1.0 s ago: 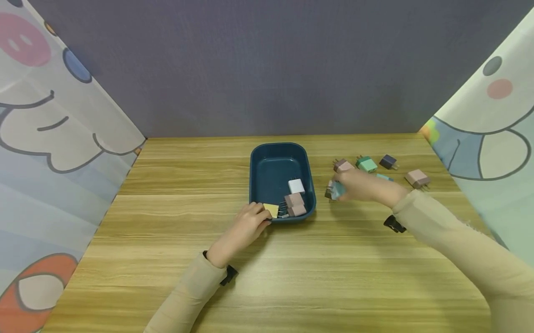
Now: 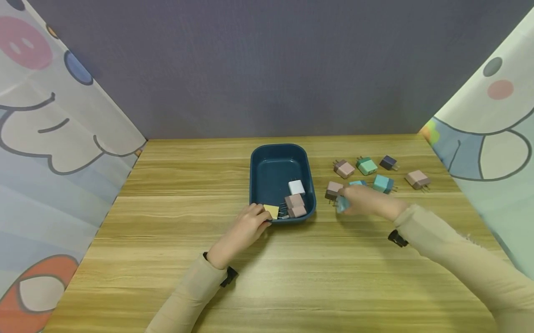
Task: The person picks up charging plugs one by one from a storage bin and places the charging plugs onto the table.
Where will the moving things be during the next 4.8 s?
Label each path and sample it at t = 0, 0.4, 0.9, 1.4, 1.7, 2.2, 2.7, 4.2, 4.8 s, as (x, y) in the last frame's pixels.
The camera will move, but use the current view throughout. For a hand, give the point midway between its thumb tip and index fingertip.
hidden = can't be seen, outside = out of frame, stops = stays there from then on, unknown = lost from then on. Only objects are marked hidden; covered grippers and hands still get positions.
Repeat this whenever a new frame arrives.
light blue charging plug: (342, 204) (343, 209) (343, 212) (344, 215) (344, 215) (343, 215) (344, 215) (349, 216) (349, 216)
right hand: (344, 207) (345, 212) (345, 215) (345, 217) (345, 217) (346, 220) (344, 219) (326, 188) (304, 178)

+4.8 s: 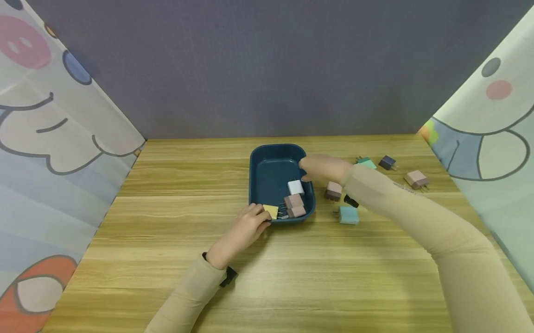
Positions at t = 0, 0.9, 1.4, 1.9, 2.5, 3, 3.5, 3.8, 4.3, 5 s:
right hand: (303, 178) (288, 183) (285, 184) (285, 184) (286, 186) (285, 184) (283, 181) (282, 181) (283, 184) (292, 189)

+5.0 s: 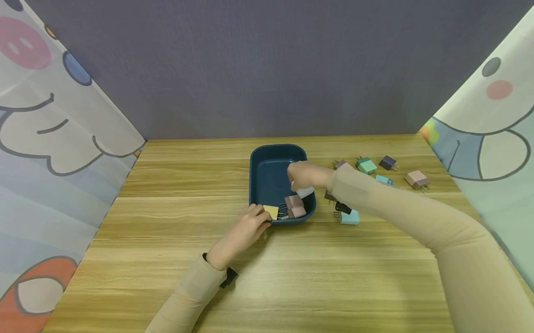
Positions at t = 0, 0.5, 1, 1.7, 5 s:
white charging plug: (305, 191) (313, 193) (325, 194) (343, 194) (377, 215)
right hand: (292, 189) (300, 188) (313, 188) (335, 186) (371, 212)

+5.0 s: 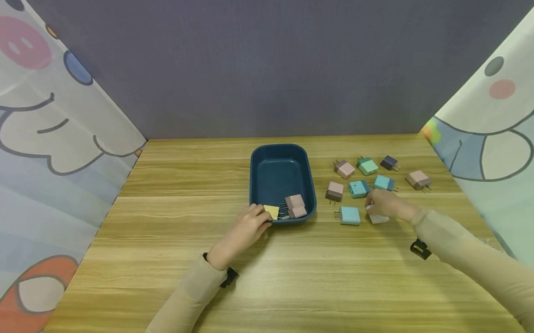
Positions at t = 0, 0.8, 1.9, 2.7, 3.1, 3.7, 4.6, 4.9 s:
right hand: (372, 212) (370, 210) (364, 198) (341, 185) (326, 181) (304, 189) (287, 197) (285, 200)

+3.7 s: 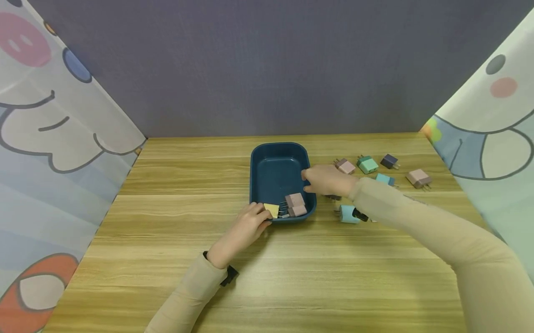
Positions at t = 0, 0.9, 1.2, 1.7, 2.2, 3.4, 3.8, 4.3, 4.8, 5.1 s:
pink and brown charging plug: (295, 200) (295, 200) (295, 200) (296, 202) (296, 203) (298, 200) (299, 197) (306, 196) (316, 195) (326, 193)
right hand: (304, 187) (287, 195) (285, 198) (286, 205) (285, 204) (290, 197) (289, 195) (297, 192) (307, 188) (317, 185)

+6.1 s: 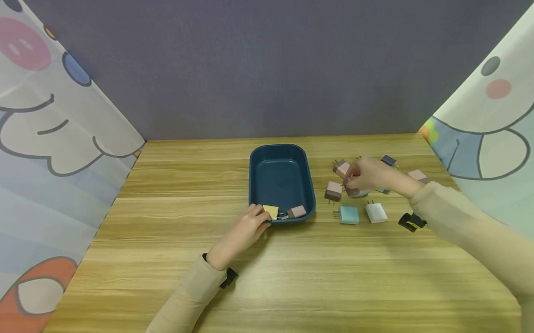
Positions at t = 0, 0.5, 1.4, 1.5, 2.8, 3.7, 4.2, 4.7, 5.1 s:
pink and brown charging plug: (357, 191) (376, 189) (399, 193) (401, 195) (405, 204) stops
right hand: (350, 184) (370, 182) (398, 186) (398, 189) (406, 196) (403, 202) (403, 202) (402, 191) (392, 184)

